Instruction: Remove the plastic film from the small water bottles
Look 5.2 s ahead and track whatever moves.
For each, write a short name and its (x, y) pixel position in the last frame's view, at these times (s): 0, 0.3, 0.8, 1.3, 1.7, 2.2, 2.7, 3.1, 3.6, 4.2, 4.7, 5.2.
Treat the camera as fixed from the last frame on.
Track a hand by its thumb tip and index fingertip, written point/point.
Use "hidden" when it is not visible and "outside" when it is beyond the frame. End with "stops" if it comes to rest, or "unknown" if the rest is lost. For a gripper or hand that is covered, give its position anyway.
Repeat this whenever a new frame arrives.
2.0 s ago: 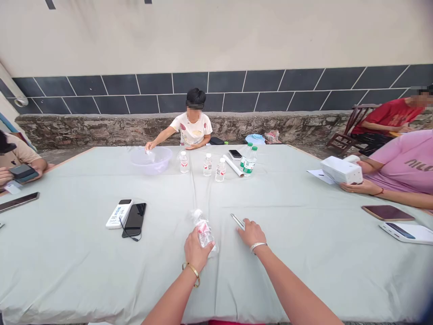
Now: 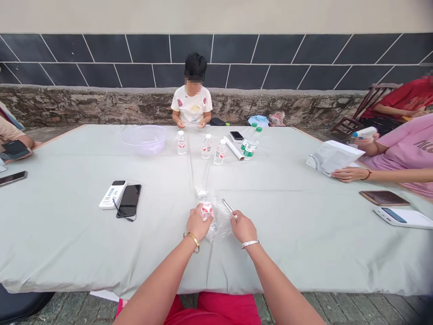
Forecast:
small water bottle with red label: (206, 212) (199, 208) (176, 218) (170, 220) (180, 216) (187, 216) (201, 211) (193, 212) (211, 199) (208, 152) stops
clear plastic film: (213, 219) (211, 225) (185, 222) (190, 222) (201, 220) (191, 219) (183, 217) (181, 217) (171, 221) (172, 225) (169, 229) (181, 236)
left hand: (210, 215)/(202, 205) (201, 217)/(191, 201) (170, 218)/(168, 210) (161, 220)/(163, 227) (170, 219)/(171, 221) (157, 218)/(160, 221) (163, 217)/(161, 204) (161, 226)/(162, 220) (136, 235)/(136, 242) (149, 251)/(150, 246) (161, 216)/(155, 218) (175, 223)/(176, 229)
right hand: (232, 216)/(231, 215) (245, 214)/(242, 208) (198, 221)/(199, 212) (213, 212)/(210, 207) (172, 218)/(181, 200) (191, 207)/(193, 198) (204, 204)/(209, 200) (189, 218)/(194, 200) (207, 196)/(214, 188) (213, 199)/(217, 189) (174, 257)/(173, 253) (182, 231)/(181, 226)

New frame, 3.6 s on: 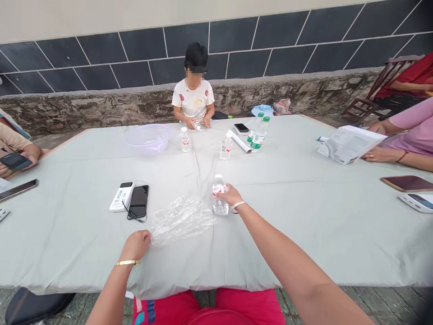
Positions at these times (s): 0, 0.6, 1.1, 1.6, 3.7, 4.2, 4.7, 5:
small water bottle with red label: (220, 196) (213, 148) stops
small water bottle with red label: (185, 140) (185, 140) (185, 140) (185, 140) (185, 140) (186, 139) (194, 164) (197, 201)
clear plastic film: (181, 220) (184, 226) (181, 229) (194, 236) hidden hidden hidden hidden
clear plastic film: (185, 140) (185, 140) (185, 140) (185, 140) (185, 140) (185, 138) (193, 165) (197, 202)
left hand: (148, 236)/(149, 244) (163, 253)/(163, 248) (172, 218)/(167, 220) (187, 224)/(189, 230) (181, 187)/(181, 190) unknown
right hand: (217, 194)/(223, 185) (223, 196)/(227, 186) (189, 257)/(187, 254) (196, 231)/(194, 226) (197, 174)/(195, 175) (185, 150)/(194, 144) (193, 179)/(197, 176) (200, 211)/(203, 217)

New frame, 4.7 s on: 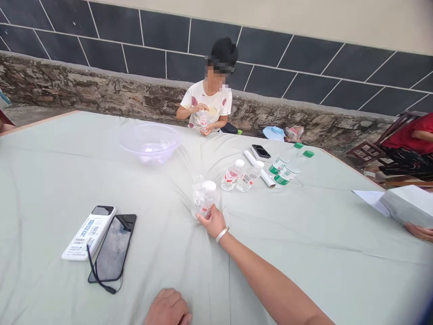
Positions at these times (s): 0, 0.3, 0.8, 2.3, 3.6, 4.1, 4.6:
small water bottle with red label: (206, 201) (212, 295) outside outside (214, 296) outside outside
white utility knife: (281, 298) (281, 298) (272, 281) (278, 300) outside outside outside
clear plastic film: (204, 200) (211, 292) (228, 324) outside outside outside outside
left hand: (187, 306)/(182, 320) (184, 301)/(181, 311) (216, 316)/(202, 285) (218, 324)/(219, 293) (205, 279)/(193, 258) (195, 297)/(184, 275) (181, 287)/(180, 305)
right hand: (198, 215)/(203, 211) (205, 285)/(206, 292) (258, 282)/(259, 271) (229, 289)/(233, 283) (269, 299)/(261, 281) (231, 262)/(232, 243) (210, 316)/(206, 289)

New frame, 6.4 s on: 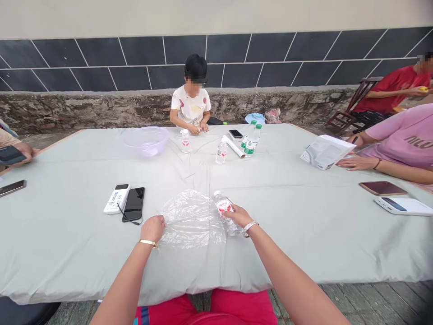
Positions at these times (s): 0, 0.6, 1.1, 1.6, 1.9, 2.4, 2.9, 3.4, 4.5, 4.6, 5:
small water bottle with red label: (227, 213) (223, 197) (223, 197) (223, 197) (223, 197) (223, 199) (210, 157) (206, 145) stops
small water bottle with red label: (185, 141) (185, 141) (185, 141) (185, 141) (185, 141) (185, 141) (185, 141) (185, 141) (190, 159) (193, 170) (200, 212)
clear plastic film: (191, 221) (195, 226) (180, 230) (191, 230) (196, 225) (182, 215) (184, 215) (172, 183) hidden hidden hidden
clear plastic film: (185, 141) (185, 141) (185, 141) (185, 141) (185, 141) (185, 141) (185, 141) (185, 141) (190, 158) (193, 170) (200, 212)
left hand: (164, 223)/(165, 226) (176, 225)/(176, 216) (170, 212)/(167, 210) (183, 221)/(182, 220) (197, 231)/(196, 220) (183, 214)/(181, 213) (183, 213)/(184, 216) (172, 181)/(171, 180) unknown
right hand: (223, 212)/(224, 209) (225, 210)/(226, 206) (190, 257)/(188, 258) (192, 229)/(189, 224) (202, 224)/(193, 222) (222, 211)/(230, 203) (207, 168)/(213, 165) (204, 169)/(207, 165) (189, 172)/(192, 165) (192, 186)/(194, 178) (202, 218)/(207, 223)

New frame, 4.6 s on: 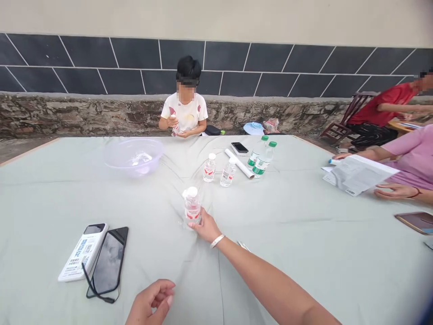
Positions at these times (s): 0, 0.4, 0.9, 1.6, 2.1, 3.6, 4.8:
small water bottle with red label: (193, 208) (206, 289) (205, 287) (201, 286) (201, 285) (154, 284) (179, 274)
white utility knife: (243, 246) (243, 246) (246, 255) outside (247, 256) (258, 272) (258, 272)
clear plastic film: (192, 207) (206, 290) (206, 291) (205, 290) (207, 291) (179, 293) (174, 277)
left hand: (174, 294)/(176, 288) (197, 279)/(190, 264) (196, 277)/(191, 265) (194, 277)/(191, 268) (190, 279)/(187, 264) (139, 272)/(144, 282) (146, 277)/(148, 286)
right hand: (190, 223)/(192, 210) (207, 285)/(213, 287) (251, 265)/(245, 267) outside (248, 263)/(244, 251) (202, 255)/(197, 245) (182, 254)/(186, 235)

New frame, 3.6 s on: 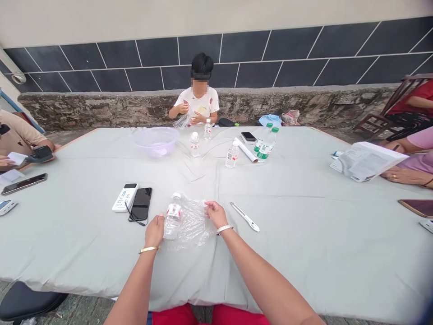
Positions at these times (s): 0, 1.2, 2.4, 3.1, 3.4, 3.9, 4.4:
small water bottle with red label: (173, 217) (190, 213) (221, 213) (217, 187) stops
clear plastic film: (189, 222) (187, 216) (182, 249) (195, 242) (174, 242) (194, 239) (199, 235)
left hand: (163, 213)/(166, 222) (167, 219)/(168, 225) (155, 250)/(163, 249) (176, 254)/(175, 257) (168, 216)/(166, 224) (186, 227)/(184, 236) (198, 236)/(201, 234)
right hand: (207, 209)/(204, 204) (192, 206)/(196, 196) (218, 211)/(218, 203) (199, 227)/(199, 205) (187, 251)/(189, 254) (196, 230)/(197, 226) (199, 237)/(194, 235)

